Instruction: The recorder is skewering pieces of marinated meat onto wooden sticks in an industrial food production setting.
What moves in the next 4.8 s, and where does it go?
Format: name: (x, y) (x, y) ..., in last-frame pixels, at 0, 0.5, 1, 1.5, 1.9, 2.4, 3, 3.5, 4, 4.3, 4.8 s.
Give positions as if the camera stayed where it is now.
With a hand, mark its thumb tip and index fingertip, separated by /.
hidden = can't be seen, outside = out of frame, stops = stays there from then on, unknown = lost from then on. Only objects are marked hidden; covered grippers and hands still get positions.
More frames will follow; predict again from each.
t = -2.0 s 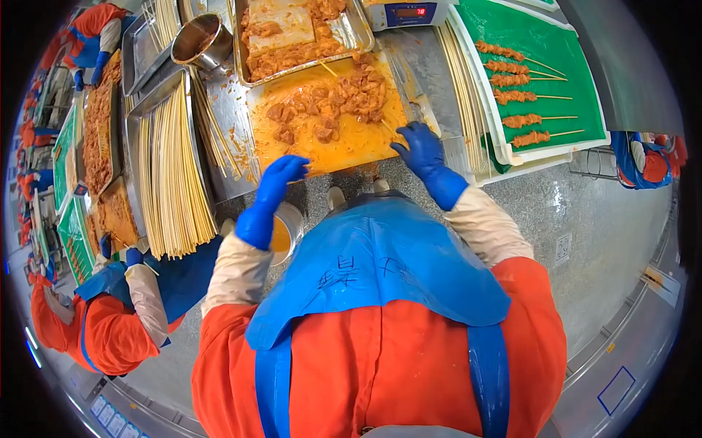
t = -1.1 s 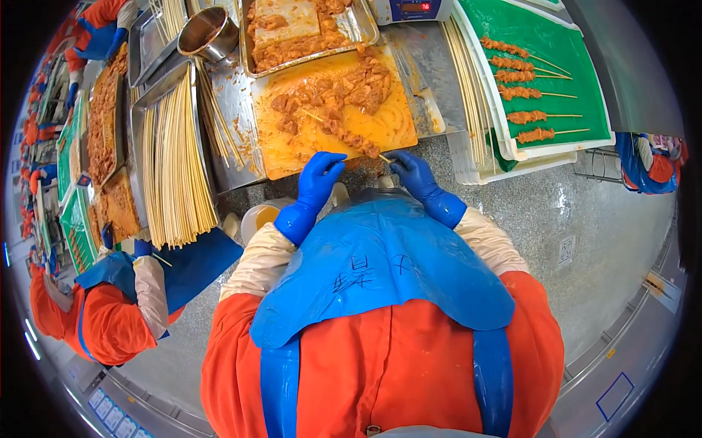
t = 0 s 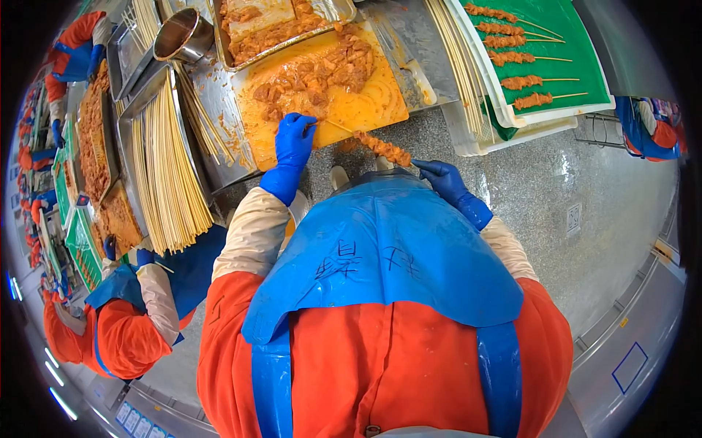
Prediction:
wooden meat skewer: (384, 149) (381, 148) (379, 149) (377, 146) (379, 149) (378, 148) (378, 149) (374, 150) (366, 145) stops
left hand: (304, 121)/(304, 114) (302, 120)/(296, 107) (303, 116)/(301, 105) (307, 118)/(304, 108) (306, 118)/(302, 111) (301, 115)/(300, 107) (305, 116)/(309, 109) (304, 118)/(305, 114) (306, 117)/(306, 113) (297, 129)/(287, 119) (296, 125)/(293, 117)
right hand: (413, 168)/(406, 156) (413, 165)/(403, 153) (409, 164)/(400, 152) (406, 162)/(397, 150) (408, 165)/(400, 155) (406, 164)/(398, 152) (404, 163)/(397, 153) (399, 163)/(392, 154) (395, 159)/(386, 150) (397, 161)/(389, 150) (400, 154)/(391, 146)

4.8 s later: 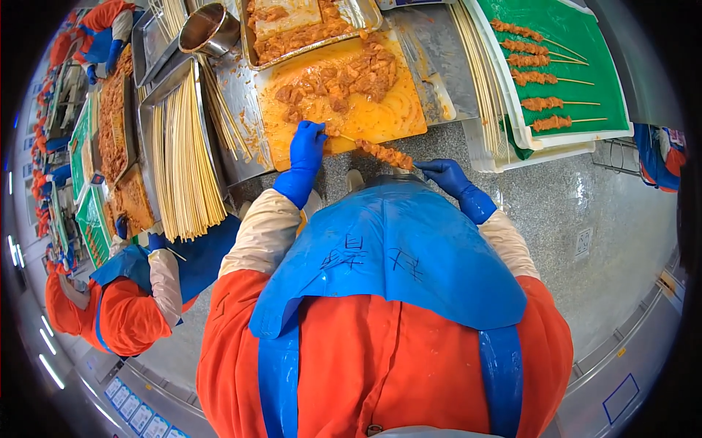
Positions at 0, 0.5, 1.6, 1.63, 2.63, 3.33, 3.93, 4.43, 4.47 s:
wooden meat skewer: (387, 155) (390, 148) outside outside outside (392, 88) (385, 81) (494, 41) (510, 41)
left hand: (315, 129)/(313, 121) (314, 130)/(317, 125) (309, 111)/(297, 90) (308, 114)/(295, 93) (296, 126)/(291, 113) (365, 128)/(365, 93) (377, 76)/(392, 71) (412, 65)/(409, 52) (404, 68)/(400, 54)
right hand: (415, 167)/(407, 159) (420, 154)/(409, 146) outside outside (402, 3)/(395, 2) (427, 139)/(422, 129) (415, 131)/(409, 118) (519, 93)/(514, 84) (534, 88)/(531, 78)

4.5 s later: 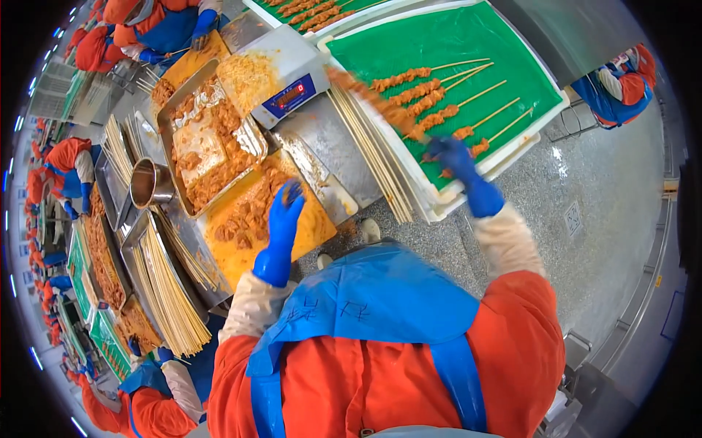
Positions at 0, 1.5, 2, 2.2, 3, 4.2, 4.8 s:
wooden meat skewer: (384, 107) (407, 64) stops
wooden meat skewer: hidden (377, 127) (372, 158) (356, 229) (335, 255) (332, 249) (316, 266)
marinated meat piece: hidden (235, 226) (250, 246) (242, 238) (272, 243) (277, 252) (278, 257)
left hand: (291, 191)/(287, 176) (232, 228)/(226, 219) (238, 246)/(235, 237) (239, 234)/(236, 230) (262, 245)/(260, 234) (262, 251)/(266, 243) (264, 253)/(265, 249)
right hand: (426, 141)/(422, 131) (380, 137)/(380, 125) (387, 189)/(387, 178) (373, 243)/(368, 234) (368, 261)/(357, 254) (350, 248)/(336, 243) (336, 275)/(325, 266)

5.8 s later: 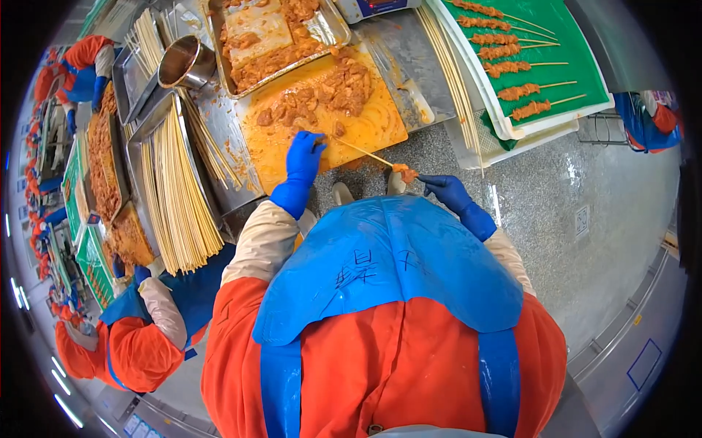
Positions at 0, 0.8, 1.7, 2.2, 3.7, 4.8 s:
wooden meat skewer: (397, 169) (392, 160) (410, 159) (384, 168) (372, 166) (352, 163)
marinated meat piece: (405, 173) (398, 163) (416, 163) (389, 170) (378, 167) (354, 164)
marinated meat piece: hidden hidden (335, 130) (304, 152) (297, 157) (318, 157)
left hand: (312, 138)/(309, 127) (297, 136)/(295, 126) (319, 130)/(321, 118) (287, 146)/(286, 137) (291, 156)/(289, 147) (304, 146)/(307, 137)
right hand: (420, 181)/(412, 172) (412, 171)/(401, 162) (429, 174)/(420, 163) (406, 175)/(396, 167) (392, 168)/(382, 162) (367, 162)/(356, 156)

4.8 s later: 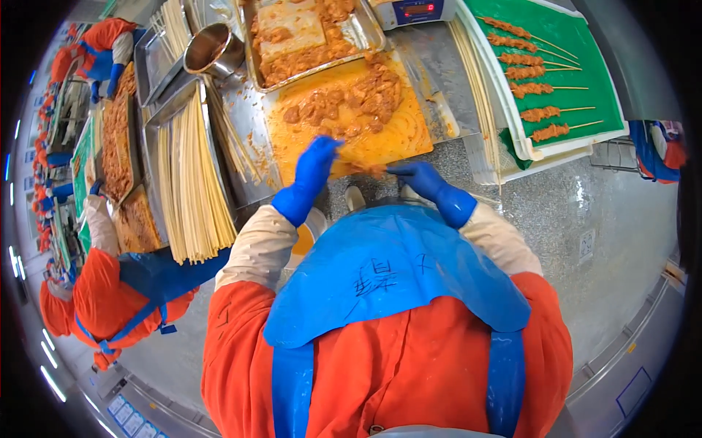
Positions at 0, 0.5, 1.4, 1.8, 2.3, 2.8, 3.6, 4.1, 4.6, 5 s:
wooden meat skewer: (375, 170) (412, 181) (406, 175) (410, 171) (408, 178) (408, 175) (404, 168) (410, 174) stops
marinated meat piece: (377, 171) (422, 186) (419, 180) (419, 174) (418, 184) (418, 179) (415, 173) (424, 181) stops
marinated meat piece: (342, 160) (407, 178) (405, 175) (402, 169) (402, 176) (402, 174) (398, 166) (408, 173) stops
marinated meat piece: hidden (348, 139) (347, 151) (352, 153) (348, 150) (352, 156) (371, 153) (386, 164) stops
marinated meat piece: hidden hidden hidden hidden hidden hidden (325, 133) (338, 146) (349, 150) (357, 153)
left hand: (328, 147)/(334, 137) (331, 138)/(338, 130) (340, 154)/(339, 146) (346, 155)/(344, 149) (330, 148)/(332, 140) (335, 150)/(336, 142) (317, 132)/(320, 120) (329, 144)/(329, 134) (339, 147)/(340, 139) (346, 151)/(347, 143)
right hand: (390, 170)/(380, 163) (437, 193)/(428, 183) (431, 187)/(423, 180) (432, 181)/(421, 173) (428, 190)/(420, 181) (429, 183)/(421, 176) (423, 179)/(414, 170) (436, 186)/(427, 178) stops

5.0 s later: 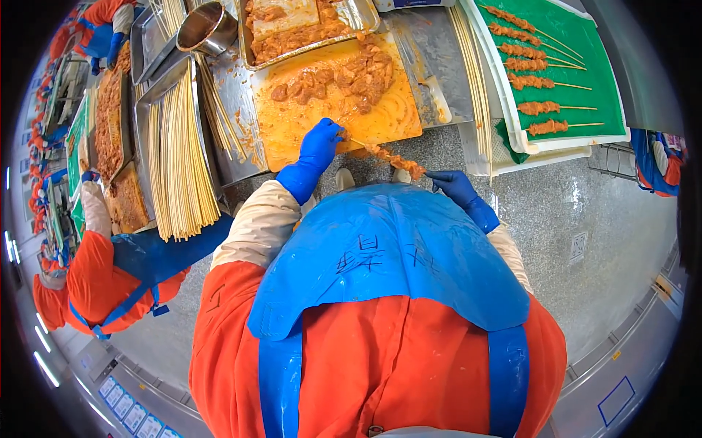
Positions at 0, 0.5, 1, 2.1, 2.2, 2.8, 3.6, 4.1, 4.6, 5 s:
wooden meat skewer: (400, 163) (402, 166) (408, 157) (381, 144) (379, 145) (409, 156) (401, 159) (395, 158) stops
marinated meat piece: (415, 170) (414, 172) (414, 159) hidden hidden (421, 163) (413, 167) (408, 164) (408, 162) (404, 156)
marinated meat piece: (343, 135) (344, 137) (345, 137) (351, 139) (351, 138) (389, 145) (382, 149) (375, 149) (375, 147) (371, 143)
left hand: (331, 133)/(334, 124) (332, 135)/(335, 128) (332, 137)/(337, 130) (330, 133)/(337, 127) (330, 132)/(337, 127) (324, 117)/(328, 105) (317, 110)/(321, 100) (314, 122)/(317, 111) (320, 125)/(322, 115) (323, 127)/(326, 119)
right hand: (425, 176)/(417, 167) (424, 179)/(416, 170) (430, 166)/(419, 157) (396, 147)/(385, 140) (392, 148)/(382, 140) (433, 171)/(424, 161) (425, 174)/(416, 164) (419, 172)/(411, 163) (418, 168)/(410, 160) (414, 159)/(405, 151)

